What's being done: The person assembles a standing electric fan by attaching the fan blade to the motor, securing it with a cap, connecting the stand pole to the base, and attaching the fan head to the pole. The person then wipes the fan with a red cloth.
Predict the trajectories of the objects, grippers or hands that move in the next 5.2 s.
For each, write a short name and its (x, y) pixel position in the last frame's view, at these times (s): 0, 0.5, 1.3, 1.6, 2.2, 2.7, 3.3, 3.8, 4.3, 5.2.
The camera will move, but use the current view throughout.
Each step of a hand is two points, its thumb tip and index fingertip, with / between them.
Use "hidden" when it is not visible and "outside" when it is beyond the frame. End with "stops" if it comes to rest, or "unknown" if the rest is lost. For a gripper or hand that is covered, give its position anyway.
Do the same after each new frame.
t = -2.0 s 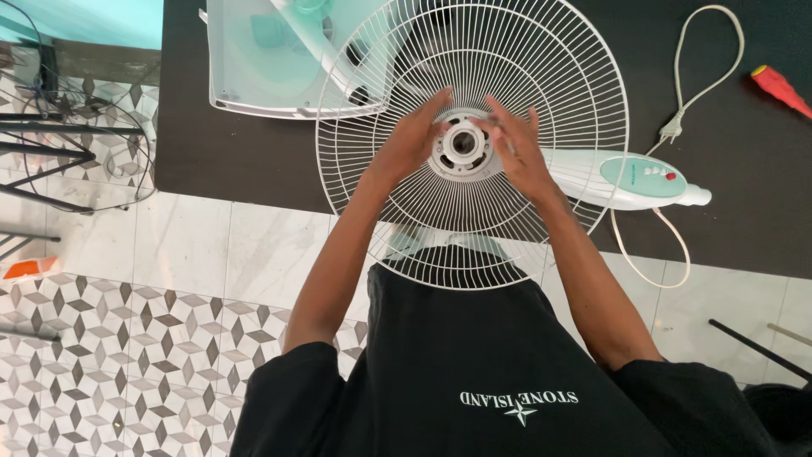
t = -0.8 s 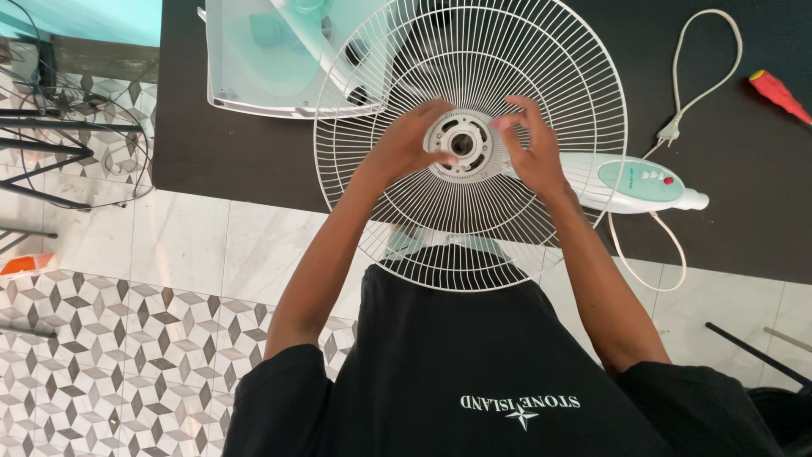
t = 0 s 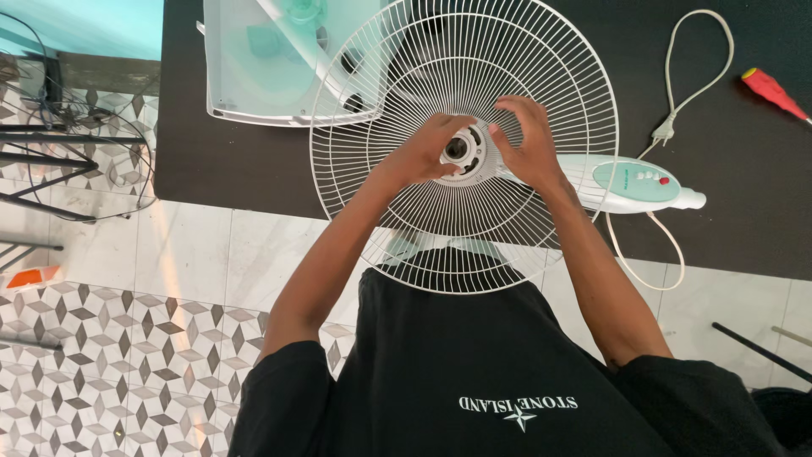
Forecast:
white fan head with wire guard: (464, 149) (477, 153) (474, 156) (468, 152) (453, 162) (454, 144) (448, 154) (446, 159) (452, 158) (452, 159)
translucent green fan blade: (303, 13) (303, 13) (303, 13) (303, 13) (315, 33) outside (364, 91) (440, 152) (453, 156) (450, 160)
left hand: (458, 177)/(475, 123) (460, 183)/(475, 136) (450, 184)/(485, 149) (434, 169)/(459, 135) (334, 54)/(309, 14) (249, 16)/outside (382, 126)/(364, 46) (447, 181)/(439, 120) (458, 184)/(454, 124) (451, 203)/(467, 144)
right hand: (490, 127)/(497, 108) (474, 211)/(477, 129) (472, 216)/(482, 131) (467, 209)/(466, 129) (467, 194)/(452, 142) (463, 177)/(456, 127) (485, 194)/(483, 124) (576, 174)/(607, 140) (568, 189)/(601, 158) (603, 166)/(625, 140)

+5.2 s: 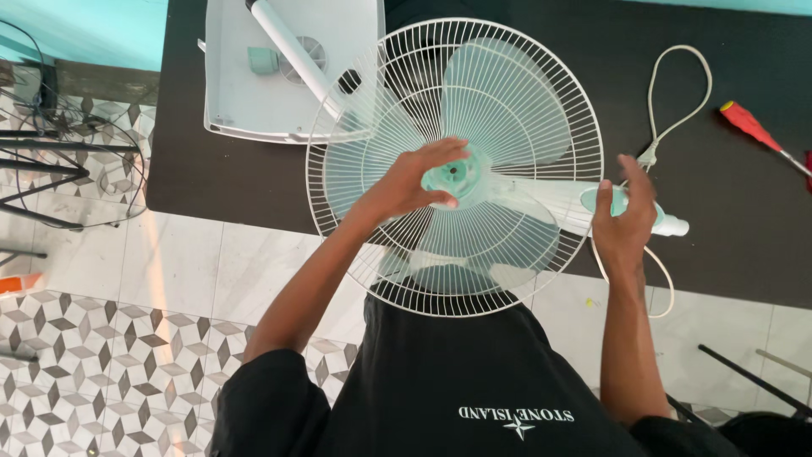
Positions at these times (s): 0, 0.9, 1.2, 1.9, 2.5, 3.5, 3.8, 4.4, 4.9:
translucent green fan blade: (454, 171) (448, 179) (451, 177) (464, 173) (447, 174) (457, 172) (471, 174) stops
black blade cap: (349, 81) (349, 81) (349, 81) (349, 81) (361, 111) (478, 169) stops
left hand: (454, 214)/(471, 157) (437, 171)/(443, 167) (443, 175)/(447, 173) (466, 194)/(460, 177) (453, 200)/(455, 175) (445, 187)/(439, 159) (452, 184)/(455, 157) (467, 190)/(470, 156) (473, 197)/(474, 154)
right hand: (602, 180)/(623, 155) (479, 193)/(475, 160) (477, 213)/(487, 170) (402, 81)/(408, 75) (369, 119)/(357, 102) (476, 190)/(481, 154) (473, 196)/(480, 156) (472, 197)/(482, 153) (485, 184)/(486, 155)

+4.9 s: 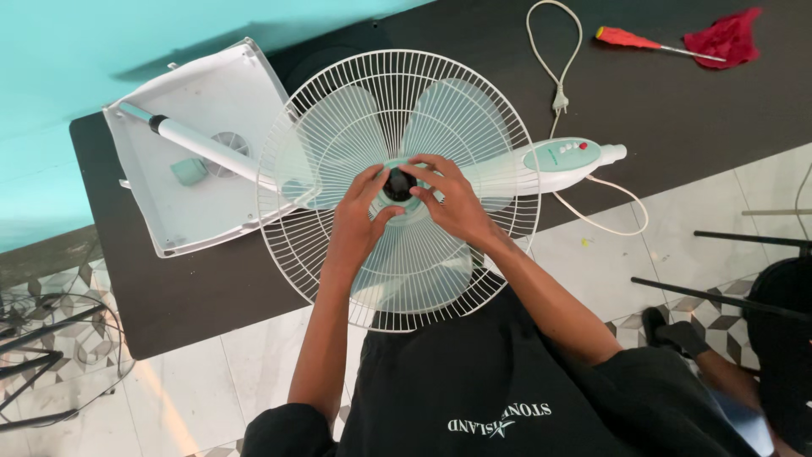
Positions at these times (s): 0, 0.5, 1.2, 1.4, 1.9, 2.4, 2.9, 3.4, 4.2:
left hand: (406, 211)/(388, 172) (402, 210)/(377, 191) (396, 212)/(372, 183) (397, 216)/(364, 172) (398, 211)/(368, 196) (401, 215)/(375, 175) (401, 215)/(375, 176) (400, 216)/(376, 175) (399, 212)/(377, 192)
right hand: (413, 193)/(400, 167) (405, 194)/(398, 162) (399, 190)/(390, 165) (396, 198)/(387, 168) (402, 191)/(389, 160) (401, 196)/(400, 171) (405, 188)/(403, 173) stops

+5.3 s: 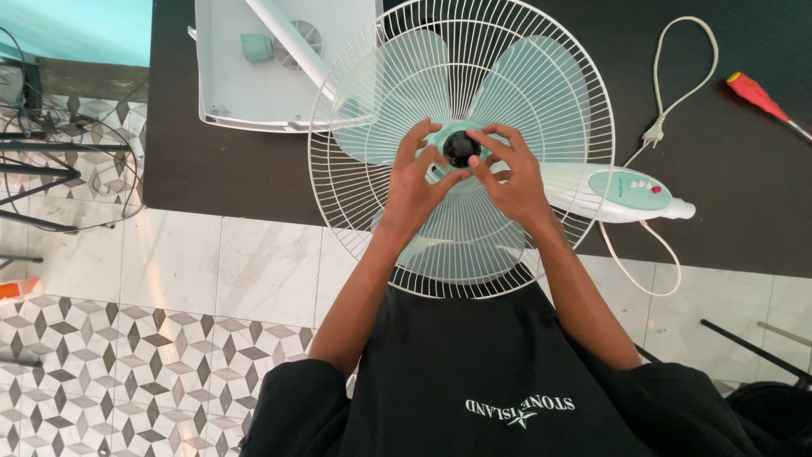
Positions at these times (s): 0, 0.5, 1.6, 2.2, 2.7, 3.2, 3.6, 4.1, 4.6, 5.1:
white fan head with wire guard: (462, 149) (462, 149) (462, 149) (462, 149) (462, 149) (448, 172) (456, 186) (456, 186) (456, 186) (462, 204)
translucent green fan blade: (462, 150) (462, 150) (462, 150) (462, 150) (462, 150) (462, 150) (462, 150) (505, 222) (502, 222) (490, 235)
black blade cap: (462, 149) (462, 149) (459, 150) (462, 151) (458, 155) (464, 184) (486, 196) (505, 230) (504, 231) (496, 247)
left hand: (466, 172)/(444, 161) (468, 179)/(441, 158) (466, 184)/(447, 149) (470, 178)/(441, 172) (458, 174)/(455, 138) (467, 196)/(450, 177) (482, 213)/(477, 183) (501, 242)/(494, 219) (505, 233)/(487, 225) (510, 255)/(475, 234)
right hand: (470, 160)/(469, 131) (470, 157)/(465, 129) (485, 146)/(471, 125) (490, 147)/(476, 125) (609, 147)/(614, 131) (575, 184)/(576, 163) (632, 162)/(653, 131) (573, 211)/(573, 188) (573, 269)/(563, 252) (610, 188)/(597, 167)

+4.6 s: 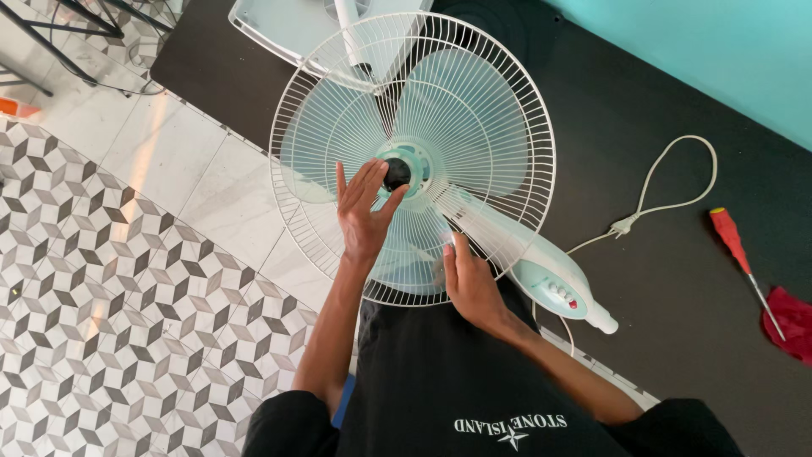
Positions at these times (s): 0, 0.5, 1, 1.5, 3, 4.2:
white fan head with wire guard: (414, 163) (408, 173) (408, 198) (406, 208) (488, 184) (545, 106)
translucent green fan blade: (402, 171) (394, 187) (400, 215) (395, 223) (472, 163) (518, 116)
black blade cap: (395, 174) (387, 191) (394, 224) (387, 233) hidden (513, 122)
white stand pole: (351, 32) (351, 32) (351, 32) (351, 32) (351, 32) outside
left hand: (404, 187)/(386, 165) (405, 216)/(378, 174) (418, 237)/(382, 215) (405, 248)/(376, 226) (463, 210)/(464, 188) outside
right hand: (444, 248)/(447, 232) (513, 193)/(514, 173) (514, 219)/(517, 198) (497, 222)/(506, 190) (602, 187)/(609, 173) (316, 19)/outside

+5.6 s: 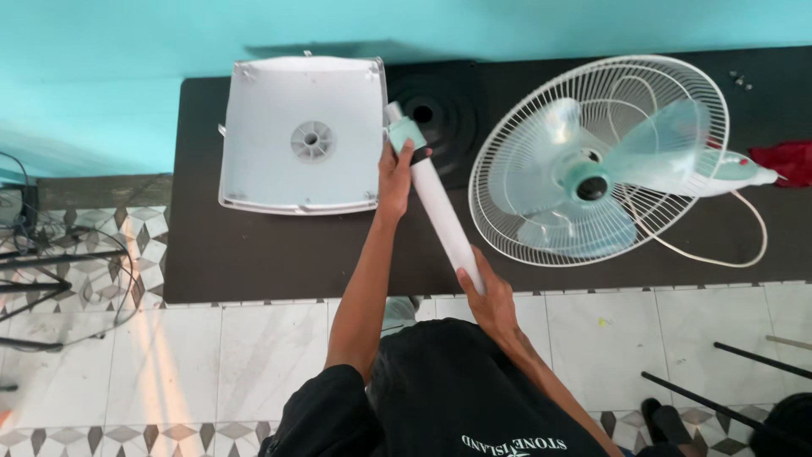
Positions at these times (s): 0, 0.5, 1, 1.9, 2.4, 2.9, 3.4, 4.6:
white stand pole: (435, 203) (549, 286) (581, 246) (458, 148) (418, 124) (409, 129) (371, 159) (411, 157)
mint green pole collar: (405, 136) (516, 211) (549, 169) (426, 86) (392, 74) (390, 74) (331, 114) (377, 122)
left hand: (408, 141)/(415, 137) (489, 206)/(522, 215) (539, 146)/(545, 150) (396, 84)/(438, 60) (408, 69)/(401, 67) (346, 67)/(361, 68) (316, 106)/(349, 76) (383, 95)/(387, 98)
right hand: (461, 271)/(472, 245) (551, 341)/(537, 312) (574, 314)/(564, 287) (492, 235)/(453, 235) (437, 225)/(453, 195) (426, 218)/(441, 193) (427, 254)/(417, 243) (452, 251)/(457, 223)

